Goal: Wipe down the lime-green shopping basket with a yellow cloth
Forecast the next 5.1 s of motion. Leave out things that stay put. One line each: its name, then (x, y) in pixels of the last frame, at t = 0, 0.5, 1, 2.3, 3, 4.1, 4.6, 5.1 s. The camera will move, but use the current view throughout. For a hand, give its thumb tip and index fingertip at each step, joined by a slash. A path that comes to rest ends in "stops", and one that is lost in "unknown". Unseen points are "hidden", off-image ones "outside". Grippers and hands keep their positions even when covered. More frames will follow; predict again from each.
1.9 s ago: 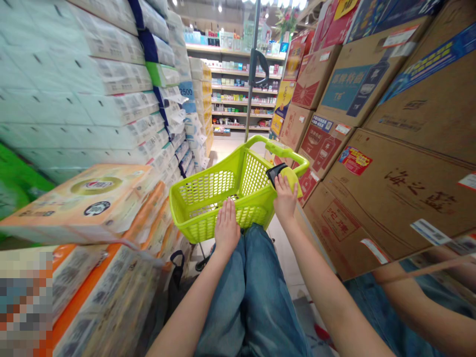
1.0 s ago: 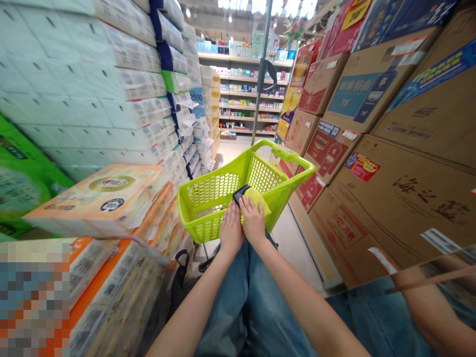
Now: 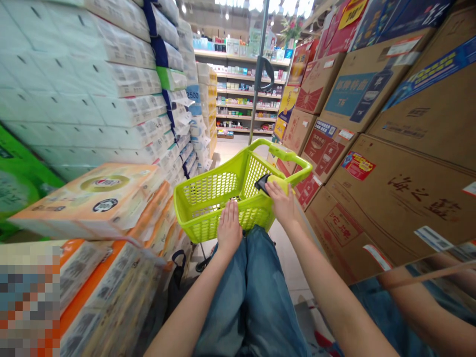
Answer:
yellow and dark gray cloth: (272, 185) (247, 198) (266, 191) (284, 182) (279, 182) (248, 198) (256, 195) (284, 181)
right hand: (276, 199)/(264, 185) (246, 213)/(236, 200) (263, 204)/(255, 189) (281, 198)/(274, 181) (283, 198)/(273, 182) (247, 213)/(237, 200) (251, 206)/(245, 194) (286, 193)/(277, 179)

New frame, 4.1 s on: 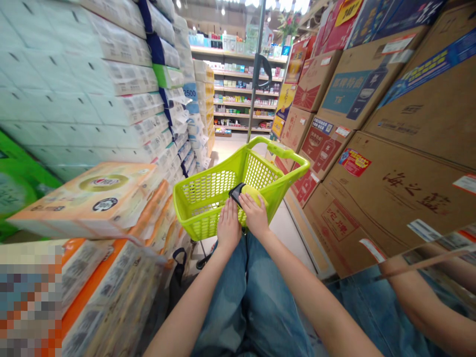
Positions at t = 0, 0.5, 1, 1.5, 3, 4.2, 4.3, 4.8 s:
yellow and dark gray cloth: (247, 195) (255, 192) (282, 178) (253, 191) (277, 179) (249, 193) (266, 185) (247, 196)
right hand: (247, 210)/(237, 198) (251, 203)/(244, 191) (285, 190)/(276, 176) (259, 204)/(247, 193) (281, 191)/(268, 180) (254, 209)/(242, 196) (271, 200)/(259, 187) (245, 211)/(236, 197)

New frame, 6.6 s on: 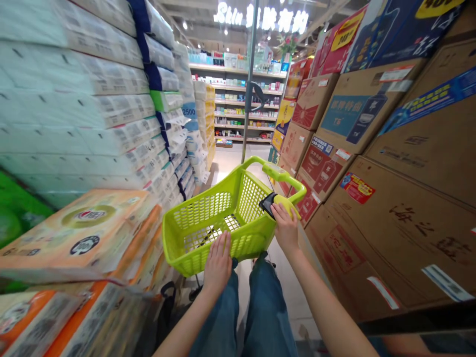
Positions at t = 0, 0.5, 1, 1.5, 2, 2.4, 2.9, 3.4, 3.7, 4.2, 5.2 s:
yellow and dark gray cloth: (279, 205) (252, 221) (285, 203) (269, 211) (247, 222) (260, 216) (279, 205) (266, 212) (263, 214) (281, 203) (242, 226)
right hand: (280, 220)/(269, 205) (252, 239)/(241, 222) (288, 219)/(278, 202) (273, 227)/(259, 214) (255, 239)/(240, 225) (259, 235)/(249, 217) (281, 223)/(271, 206) (271, 231)/(258, 214) (261, 234)/(252, 215) (284, 222)/(274, 203) (237, 249)/(229, 231)

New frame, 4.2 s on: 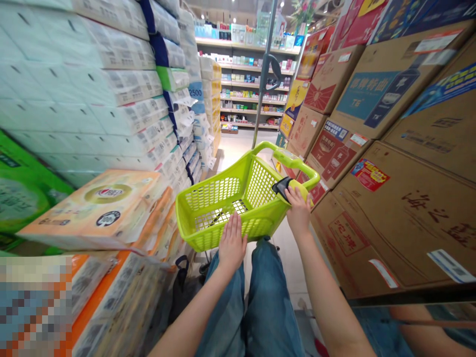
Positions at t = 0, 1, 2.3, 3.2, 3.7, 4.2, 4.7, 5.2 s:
yellow and dark gray cloth: (291, 189) (251, 210) (251, 211) (261, 204) (253, 209) (292, 189) (281, 194) (249, 209)
right hand: (293, 208)/(284, 190) (247, 231)/(238, 214) (248, 227)/(239, 211) (267, 222)/(253, 207) (253, 227)/(244, 209) (290, 209)/(283, 190) (285, 212)/(273, 196) (252, 229)/(240, 213)

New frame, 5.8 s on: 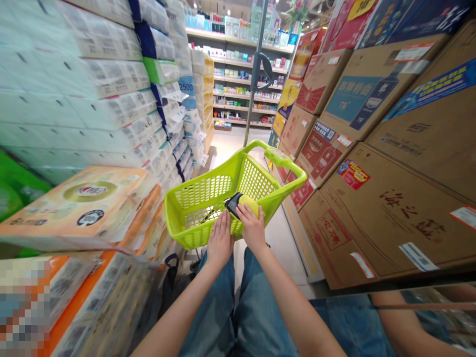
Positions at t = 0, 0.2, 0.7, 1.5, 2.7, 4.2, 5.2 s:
yellow and dark gray cloth: (242, 205) (271, 192) (291, 182) (303, 176) (288, 182) (298, 178) (301, 175)
left hand: (233, 233)/(230, 213) (233, 233)/(231, 213) (270, 217)/(270, 194) (272, 213)/(275, 193) stops
right hand: (247, 223)/(234, 208) (273, 209)/(261, 195) (294, 198)/(284, 184) (297, 192)/(295, 176) (284, 197)/(279, 182) (292, 192)/(288, 177) (298, 190)/(294, 175)

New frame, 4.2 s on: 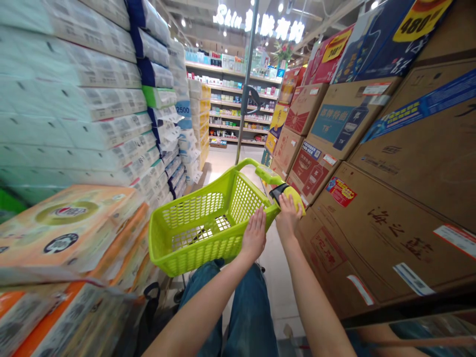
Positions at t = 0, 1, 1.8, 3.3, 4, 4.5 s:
yellow and dark gray cloth: (287, 196) (289, 193) (284, 199) (275, 204) (277, 200) (274, 203)
right hand: (281, 211)/(277, 195) (288, 208)/(283, 193) (278, 212)/(272, 197) (275, 222)/(266, 205) (281, 216)/(270, 201) (271, 219)/(263, 205)

